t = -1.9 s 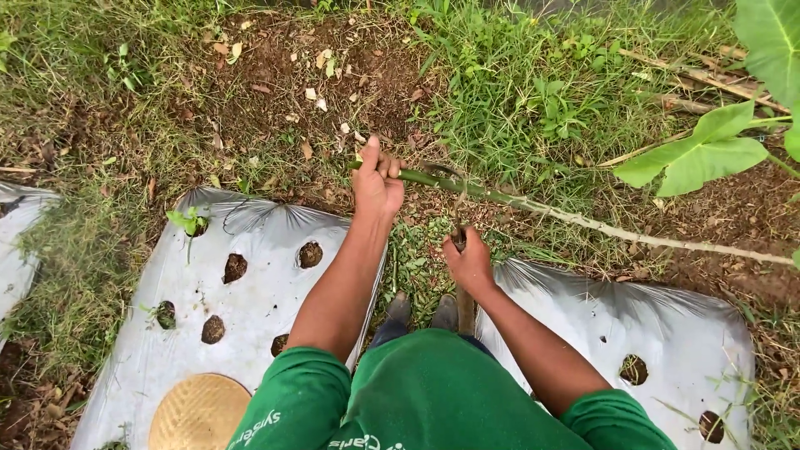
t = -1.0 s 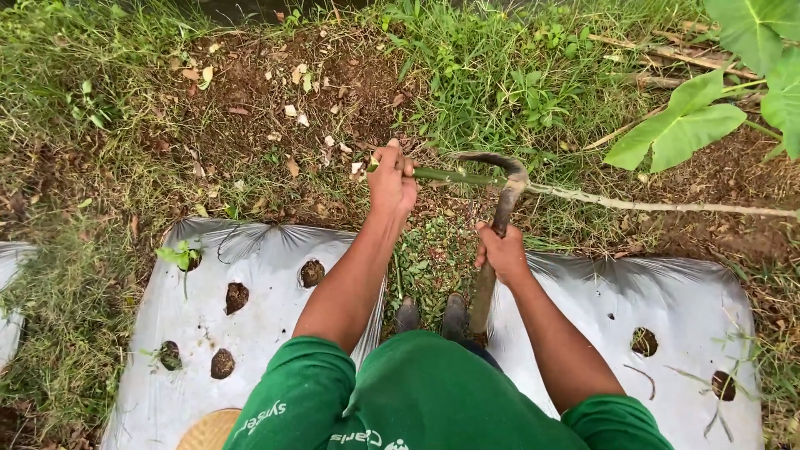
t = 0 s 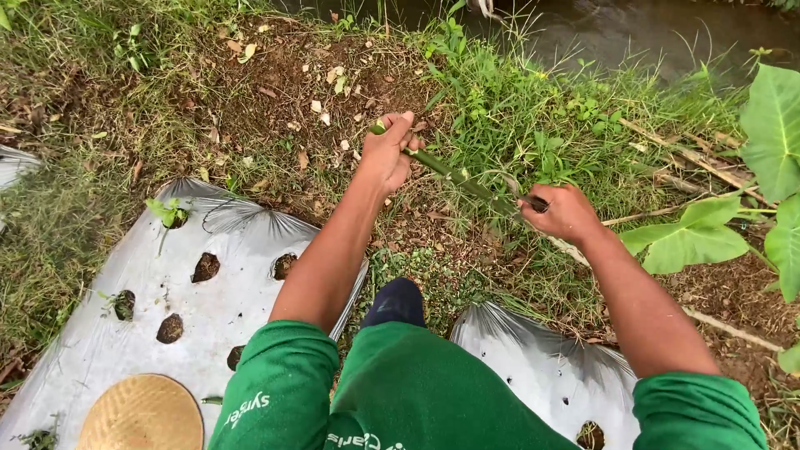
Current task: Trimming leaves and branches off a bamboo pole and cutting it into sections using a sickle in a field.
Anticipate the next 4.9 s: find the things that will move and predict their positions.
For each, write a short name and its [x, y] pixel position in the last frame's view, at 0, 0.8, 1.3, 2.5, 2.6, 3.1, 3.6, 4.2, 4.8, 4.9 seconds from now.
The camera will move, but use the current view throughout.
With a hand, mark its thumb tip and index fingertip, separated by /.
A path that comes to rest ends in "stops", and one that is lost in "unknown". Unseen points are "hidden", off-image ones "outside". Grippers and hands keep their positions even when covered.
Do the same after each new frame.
sickle with wooden handle: [531, 202] [533, 120] [542, 109] [551, 110] [545, 115] [528, 126] [510, 141] [522, 155] [509, 164] [508, 166]
long green and pale pole: [572, 250] [578, 155] [594, 133] [547, 97] [542, 102] [513, 135] [575, 160] [588, 169] [501, 157] [501, 159]
left hand: [411, 117]/[406, 122] [431, 40]/[430, 41] [450, 16]/[452, 16] outside outside [463, 78]/[441, 73] [454, 113]/[424, 118] [470, 127]/[440, 132] [460, 144]/[431, 142] [460, 144]/[430, 141]
right hand: [522, 210]/[535, 218] [531, 128]/[531, 128] [537, 118]/[539, 117] [534, 127]/[544, 124] [530, 128]/[540, 128] [515, 143]/[525, 141] [498, 157]/[507, 160] [513, 161]/[521, 168] [503, 171]/[518, 176] [499, 173]/[515, 177]

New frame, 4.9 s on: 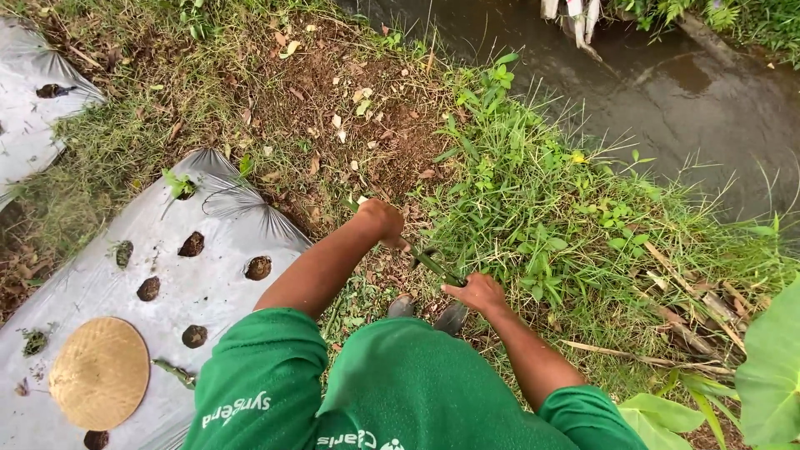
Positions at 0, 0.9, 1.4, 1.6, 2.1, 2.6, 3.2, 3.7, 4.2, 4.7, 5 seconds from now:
sickle with wooden handle: [458, 281] [469, 267] [469, 262] [468, 256] [467, 267] [472, 270] [474, 270] [478, 279] [531, 316] [505, 296] [576, 309]
long green and pale pole: [448, 275] [544, 325] [562, 332] [548, 318] [459, 267] [459, 267] [462, 267] [535, 355] [599, 374] [616, 379] [617, 375]
short green pole section: hidden hidden hidden hidden hidden [360, 214] [305, 283] hidden hidden hidden hidden
left hand: [402, 250]/[379, 233] [414, 248]/[393, 239] [415, 243]/[400, 237] [417, 237]/[401, 232] [412, 241]/[389, 233] [364, 223]/[351, 220] [328, 290]/[318, 282] [445, 255]/[444, 257] [481, 228]/[483, 226] [504, 223]/[506, 214] [505, 222]/[508, 212]
right hand: [441, 289]/[465, 293] [456, 277]/[477, 280] [460, 272]/[479, 277] [460, 267]/[478, 271] [456, 285]/[475, 285] [461, 284]/[474, 288] [465, 285]/[478, 294] [461, 292]/[474, 294] [521, 315]/[511, 324] [495, 300]/[493, 302] [554, 299]/[550, 301]

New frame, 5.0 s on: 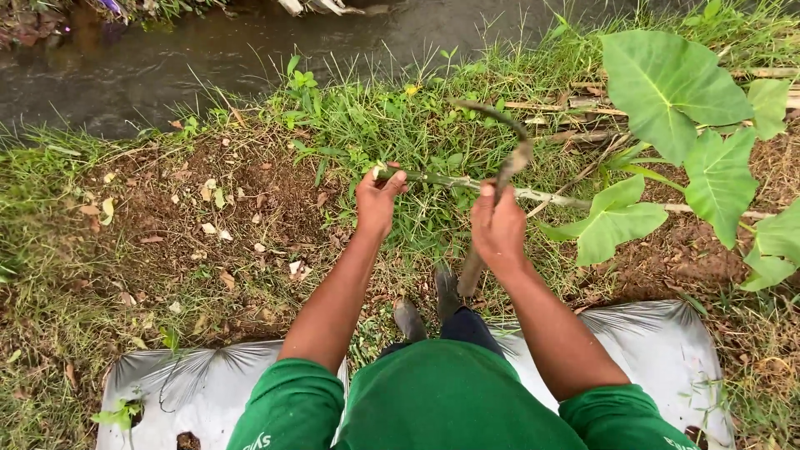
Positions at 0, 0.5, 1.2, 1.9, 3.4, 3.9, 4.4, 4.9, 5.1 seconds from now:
sickle with wooden handle: [502, 185] [465, 220] [539, 180] [524, 138] [514, 147] [536, 135] [496, 190] [473, 240] [478, 238]
long green and pale pole: [569, 201] [573, 199] [523, 182] [561, 180] [557, 176] [541, 185] [564, 196] [553, 212] [562, 216]
left hand: [403, 176]/[398, 167] [408, 172]/[407, 164] [412, 150]/[416, 149] [413, 135]/[413, 138] [414, 133]/[409, 132] [408, 155]/[403, 154] [406, 173]/[404, 166] [415, 194]/[413, 182] [414, 202]/[411, 190]
right hand: [483, 193]/[483, 198] [457, 216]/[452, 231] [532, 179]/[535, 203] [523, 145]/[532, 148] [531, 150]/[532, 143] [539, 143]/[539, 154] [493, 193]/[494, 201] [468, 240]/[466, 249] [473, 234]/[471, 242]

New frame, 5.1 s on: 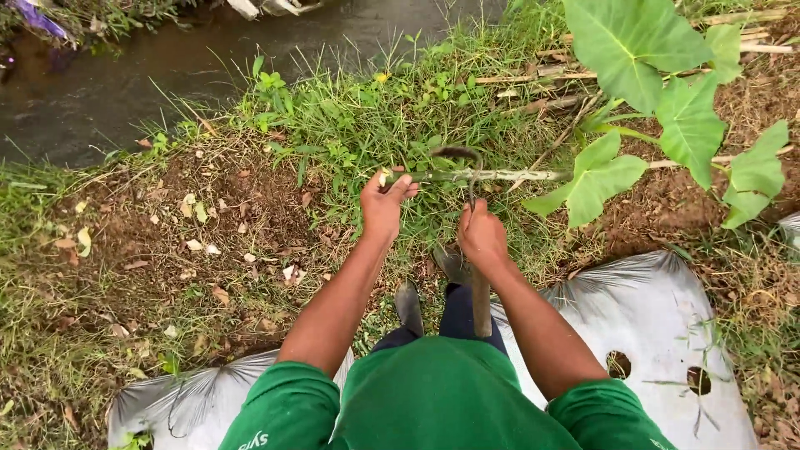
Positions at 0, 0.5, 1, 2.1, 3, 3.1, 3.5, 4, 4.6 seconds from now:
sickle with wooden handle: [474, 210] [454, 258] [495, 226] [442, 231] [458, 210] [464, 208] [529, 195] [512, 173] [456, 191]
long green and pale pole: [552, 175] [537, 229] [537, 229] [537, 229] [548, 219] [551, 220] [554, 192] [566, 158] [545, 171]
short green pole section: hidden [467, 145] [366, 197] hidden hidden hidden hidden hidden hidden
left hand: [406, 182]/[401, 171] [457, 155]/[456, 136] [380, 201]/[377, 198] [399, 310]/[400, 318] [442, 263]/[438, 268] [441, 259]/[436, 264] [472, 207]/[466, 201] [406, 110]/[396, 100] [393, 135]/[392, 118]
right hand: [469, 206]/[466, 215] [446, 257]/[450, 267] [491, 225]/[488, 233] [439, 235]/[451, 241] [454, 216]/[460, 224] [460, 213]/[465, 221] [526, 194]/[524, 206] [494, 184]/[492, 191] [449, 205]/[448, 196]

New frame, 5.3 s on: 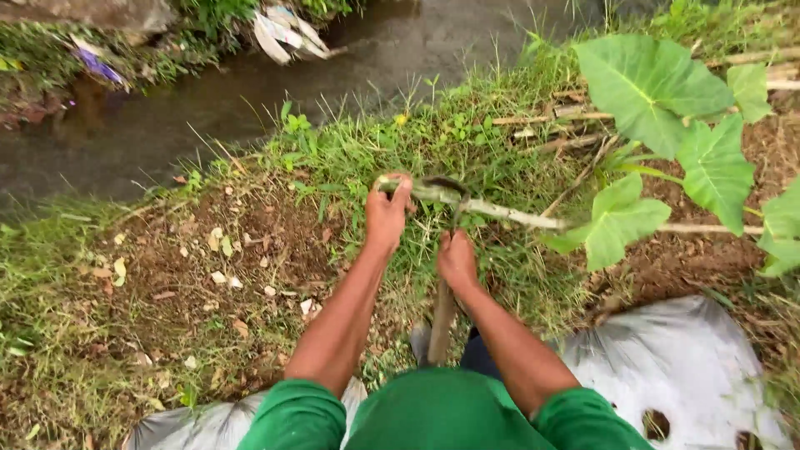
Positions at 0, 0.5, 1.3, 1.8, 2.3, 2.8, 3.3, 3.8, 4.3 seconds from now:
sickle with wooden handle: [451, 238] [502, 214] [518, 139] [511, 130] [512, 139] [530, 121] [526, 104] [508, 159] [519, 159]
long green and pale pole: [556, 224] [561, 215] [527, 178] [523, 183] [522, 183] [528, 179] [524, 192] [521, 238] [521, 238]
short pale pole section: hidden hidden hidden hidden hidden hidden hidden [393, 173] [365, 233]
left hand: [406, 185]/[407, 178] [403, 175]/[408, 167] [406, 120]/[414, 129] [418, 109]/[424, 128] [408, 109]/[412, 109] [393, 135]/[411, 149] [388, 165]/[402, 186] [399, 111]/[413, 129] [386, 211]/[382, 209]
right hand: [445, 236]/[442, 244] [494, 211]/[481, 224] [514, 141]/[520, 146] [517, 136]/[529, 140] [506, 145]/[527, 160] [523, 130]/[548, 144] [520, 112]/[539, 135] [504, 162]/[510, 162] [515, 168]/[540, 177]

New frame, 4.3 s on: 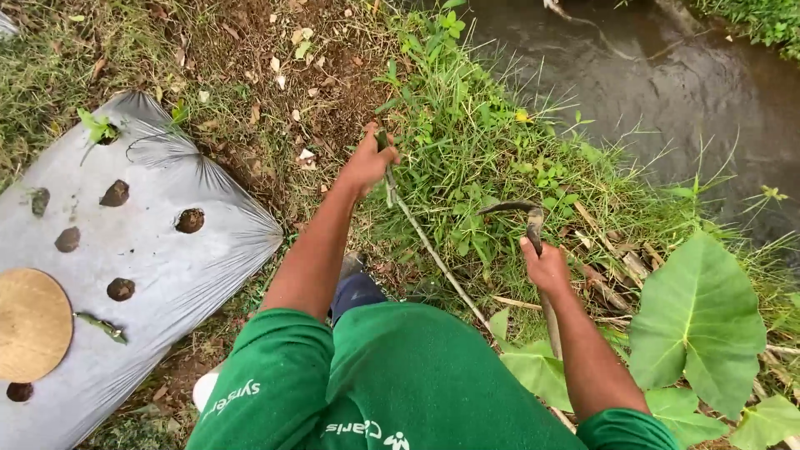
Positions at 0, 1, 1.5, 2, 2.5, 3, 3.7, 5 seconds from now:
sickle with wooden handle: [535, 240] [486, 284] [486, 300] [506, 288] [600, 278] [559, 200] [638, 136] [502, 192]
long green and pale pole: [465, 297] [465, 297] [465, 297] [490, 285] [565, 261] [502, 214] [456, 224] [473, 222]
short pale pole section: [384, 150] [310, 263] [310, 263] [310, 263] hidden hidden hidden hidden
left hand: [394, 149]/[394, 144] [397, 246]/[397, 248] [400, 216]/[403, 213] [428, 198]/[416, 202] [522, 126]/[525, 138] [457, 23]/[452, 47] [415, 66]/[410, 81] [385, 71]/[381, 92]
right hand: [524, 242]/[529, 269] [479, 285]/[476, 301] [477, 297]/[470, 312] [498, 286]/[492, 301] [586, 279]/[575, 297] [543, 200]/[537, 229] [600, 131]/[568, 170] [490, 194]/[499, 224]

